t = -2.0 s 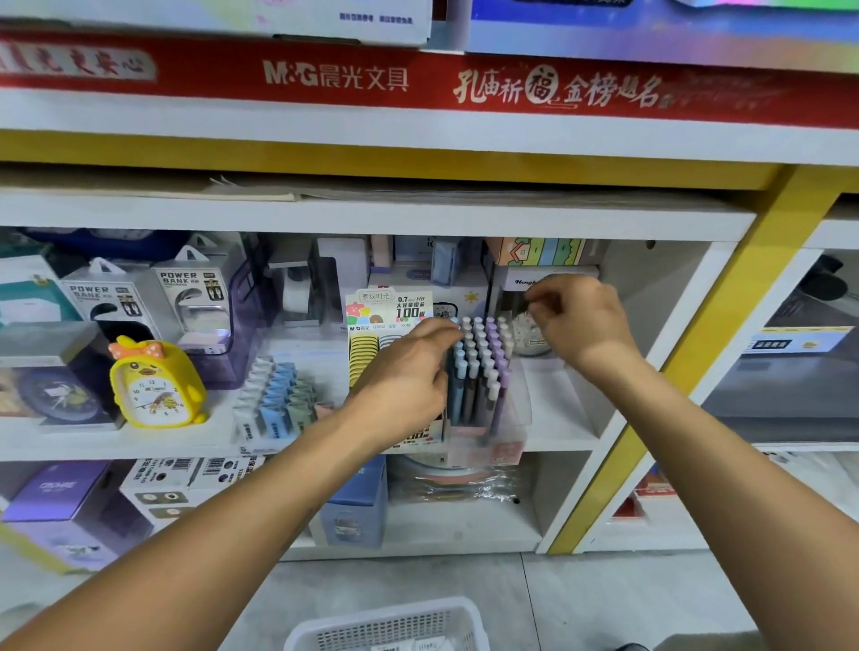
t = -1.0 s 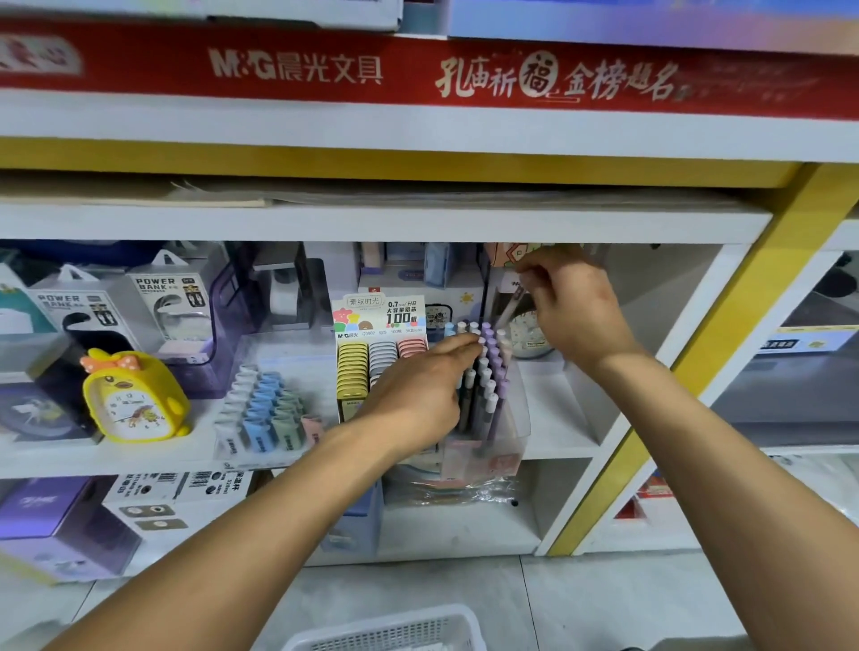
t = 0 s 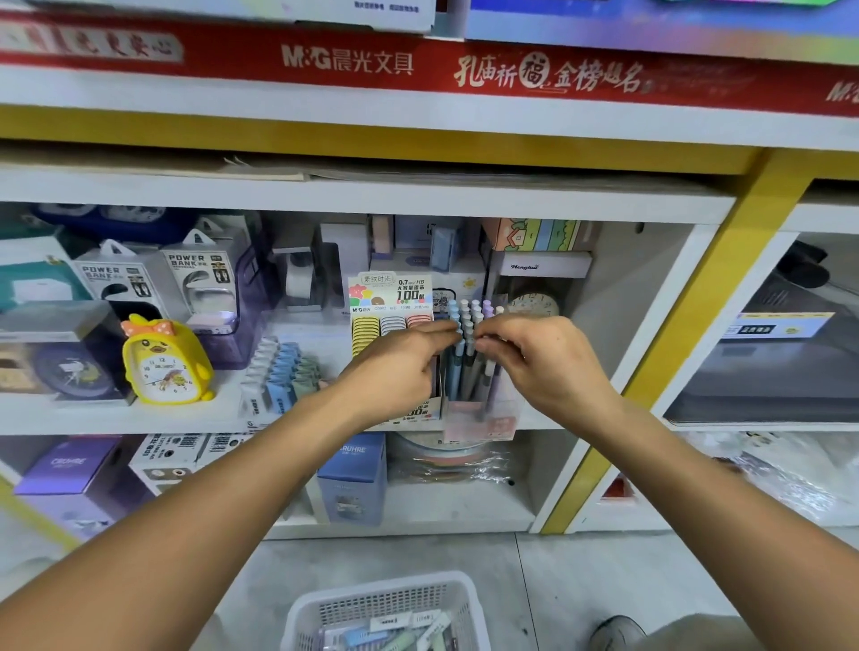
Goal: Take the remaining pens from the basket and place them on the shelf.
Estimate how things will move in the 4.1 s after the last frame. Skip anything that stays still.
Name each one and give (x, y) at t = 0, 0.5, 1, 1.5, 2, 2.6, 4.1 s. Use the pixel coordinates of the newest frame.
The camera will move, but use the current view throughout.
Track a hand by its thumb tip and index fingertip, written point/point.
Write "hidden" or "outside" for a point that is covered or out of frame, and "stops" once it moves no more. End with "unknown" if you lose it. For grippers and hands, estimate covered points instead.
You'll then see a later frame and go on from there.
white eraser: hidden hidden (365, 357) (309, 352) (290, 350) (334, 335) (273, 333)
left hand: (416, 357)/(470, 325) (420, 355)/(466, 326) (364, 274)/(394, 272) (313, 295)/(326, 307) (299, 382)/(302, 333) (271, 367)/(295, 354) (221, 411)/(255, 359)
right hand: (477, 341)/(471, 337) (469, 357)/(475, 354) (355, 369)/(362, 355) (326, 357)/(336, 356) (300, 334)/(295, 333) (356, 330)/(348, 316) (280, 324)/(274, 324)

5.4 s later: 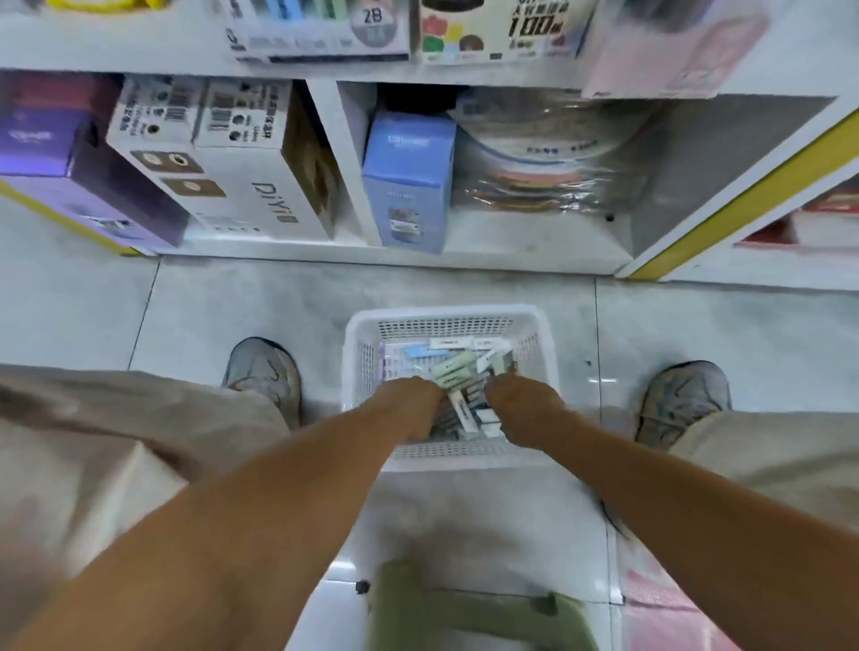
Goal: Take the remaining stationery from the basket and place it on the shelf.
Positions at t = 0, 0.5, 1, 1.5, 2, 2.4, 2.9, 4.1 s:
bunch of pastel pens: (470, 385) (470, 385) (472, 380) (451, 392) (455, 392) (467, 395) (480, 391) (472, 269)
left hand: (415, 429)/(418, 407) (440, 424)/(440, 395) (440, 412)/(440, 387) (396, 406)/(390, 373) (420, 405)/(413, 378) (450, 411)/(444, 383) (447, 410)/(455, 389) (534, 290)/(526, 287)
right hand: (509, 418)/(490, 386) (497, 411)/(486, 382) (483, 391)/(477, 383) (483, 372)/(482, 383) (489, 384)/(491, 385) (485, 408)/(486, 399) (491, 418)/(494, 409) (551, 303)/(555, 291)

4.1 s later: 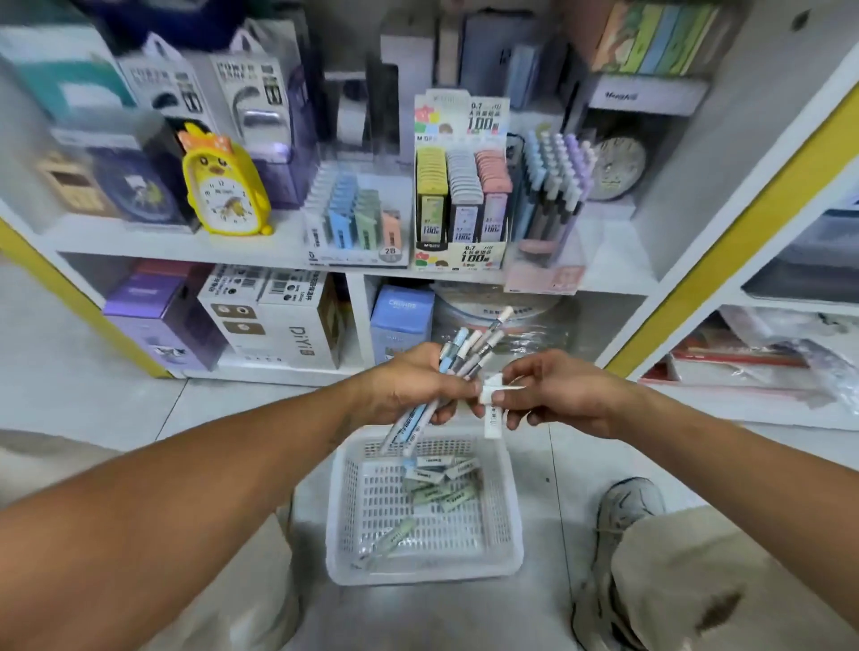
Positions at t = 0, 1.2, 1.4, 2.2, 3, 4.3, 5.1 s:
bunch of pastel pens: (443, 383) (300, 160) (272, 156) (235, 157) (233, 156) (246, 163) (333, 184)
white eraser: (502, 392) (397, 162) (368, 149) (338, 142) (320, 149) hidden hidden
white eraser: (493, 413) (348, 171) (319, 164) (277, 168) (278, 163) (330, 147) hidden
left hand: (481, 396)/(477, 395) (331, 125)/(314, 132) (300, 123)/(273, 121) (254, 130)/(242, 133) (254, 126)/(241, 129) (264, 130)/(251, 130) (391, 169)/(384, 168)
right hand: (493, 405)/(496, 398) (409, 176)/(388, 160) (385, 144)/(369, 139) (354, 133)/(343, 124) (332, 141)/(311, 135) (342, 144)/(334, 143) (403, 83)/(395, 88)

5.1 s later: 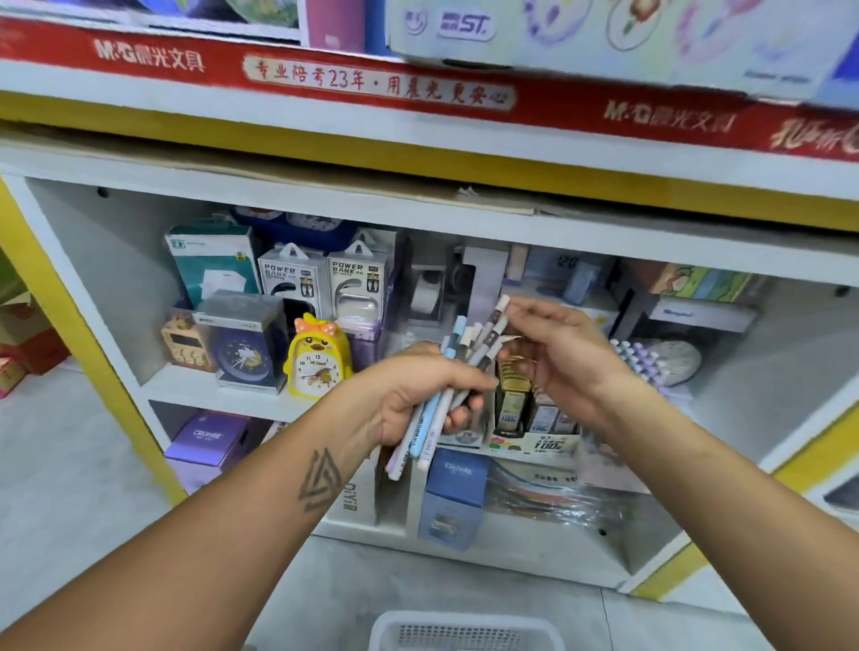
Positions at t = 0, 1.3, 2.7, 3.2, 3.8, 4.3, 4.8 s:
bunch of pastel pens: (439, 392) (591, 427) (583, 408) (552, 394) (565, 403) (568, 412) (585, 417)
pale pen with white cap: (489, 329) (688, 400) hidden hidden hidden hidden hidden
grey pen with white cap: hidden hidden (610, 414) (669, 365) (655, 420) (646, 424) hidden
pale grey pen: hidden hidden hidden hidden (587, 389) (593, 398) (616, 411)
pale pink pen: hidden hidden (587, 420) (564, 399) (570, 411) (574, 421) (586, 437)
left hand: (499, 391)/(492, 390) (639, 420)/(636, 425) (645, 396)/(643, 404) (596, 378)/(598, 382) (612, 381)/(614, 389) (615, 390)/(619, 398) (648, 402)/(649, 407)
right hand: (509, 317)/(498, 315) (706, 380)/(712, 376) (610, 359)/(618, 369) (705, 324)/(709, 311) (662, 397)/(661, 389) (658, 411)/(664, 407) (666, 365)/(655, 355)

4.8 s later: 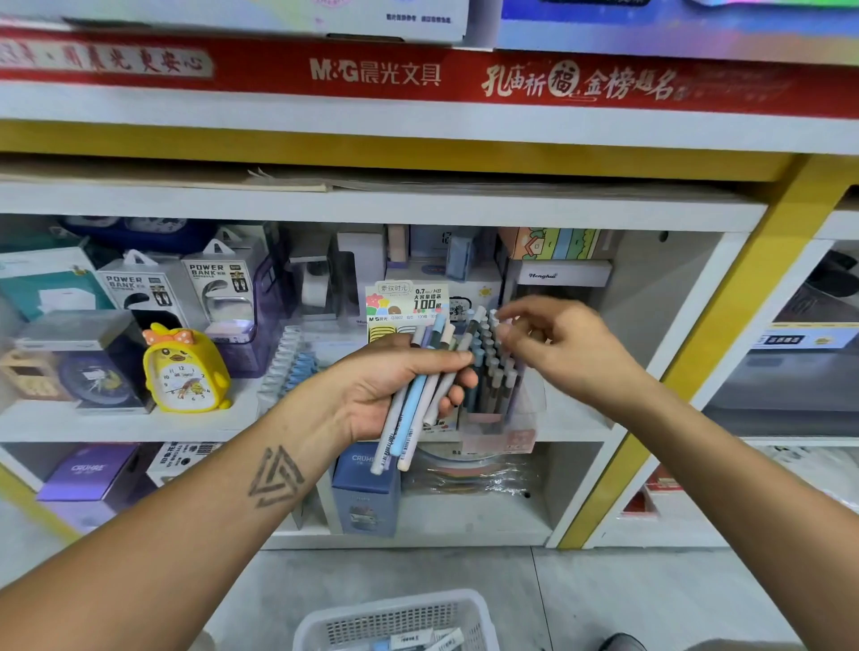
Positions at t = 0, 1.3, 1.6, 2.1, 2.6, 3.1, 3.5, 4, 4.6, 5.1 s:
bunch of pastel pens: (419, 389) (426, 397) (427, 400) (436, 397) (401, 394) (411, 397) (422, 399) (428, 406) (419, 406) (415, 404)
pale grey pen: (448, 378) (525, 384) (518, 397) hidden hidden hidden hidden hidden hidden hidden
pale pink pen: (421, 408) (438, 405) (447, 406) (462, 416) (504, 368) (555, 345) (531, 376) hidden hidden hidden
pale pink pen: hidden hidden hidden hidden hidden (425, 404) (438, 400) (467, 335) (570, 324) (537, 295)
green eraser: hidden hidden (439, 385) (458, 378) (424, 370) (438, 370) (455, 370) (471, 382) (467, 385) (460, 380)
left hand: (475, 365)/(480, 370) (477, 363)/(472, 369) (475, 362)/(478, 374) (492, 368)/(508, 376) (451, 362)/(457, 370) (457, 360)/(468, 364) (470, 362)/(489, 373) (489, 377)/(507, 383) (484, 379)/(494, 384) (475, 375)/(486, 377)
right hand: (499, 326)/(495, 318) (530, 358)/(527, 354) (525, 381)/(517, 377) (482, 348)/(484, 354) (542, 304)/(538, 296) (572, 293)/(562, 286) (543, 350)/(535, 350) (519, 316)/(513, 315) (606, 257)/(600, 257) (563, 266)/(558, 260)

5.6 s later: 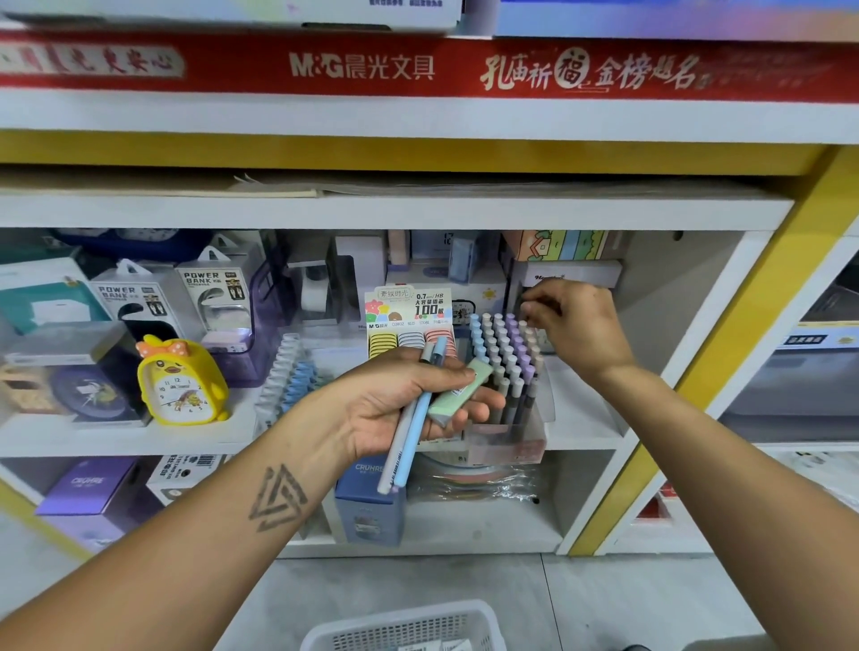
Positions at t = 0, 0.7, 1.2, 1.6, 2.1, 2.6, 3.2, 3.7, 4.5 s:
bunch of pastel pens: (413, 416) (414, 418) (416, 413) (416, 422) (369, 408) (245, 399) (228, 425) (225, 427) (383, 377)
green eraser: (459, 389) (460, 391) (463, 382) (472, 386) (442, 362) (342, 364) (319, 363) hidden hidden
purple pen: hidden hidden hidden (428, 422) (333, 407) (256, 395) (238, 419) (241, 420) (416, 341)
left hand: (477, 387)/(485, 386) (475, 388)/(486, 386) (476, 383)/(491, 377) (476, 382)/(503, 387) (428, 356)/(431, 365) (263, 348)/(278, 345) (242, 385)/(258, 379) (254, 388)/(270, 382) (382, 330)/(388, 322)
right hand: (533, 302)/(526, 300) (520, 306)/(526, 309) (484, 315)/(485, 326) (495, 354)/(492, 344) (442, 373)/(429, 348) (359, 343)/(355, 333) (345, 349)/(331, 350) (329, 369)/(318, 373) (466, 373)/(453, 352)

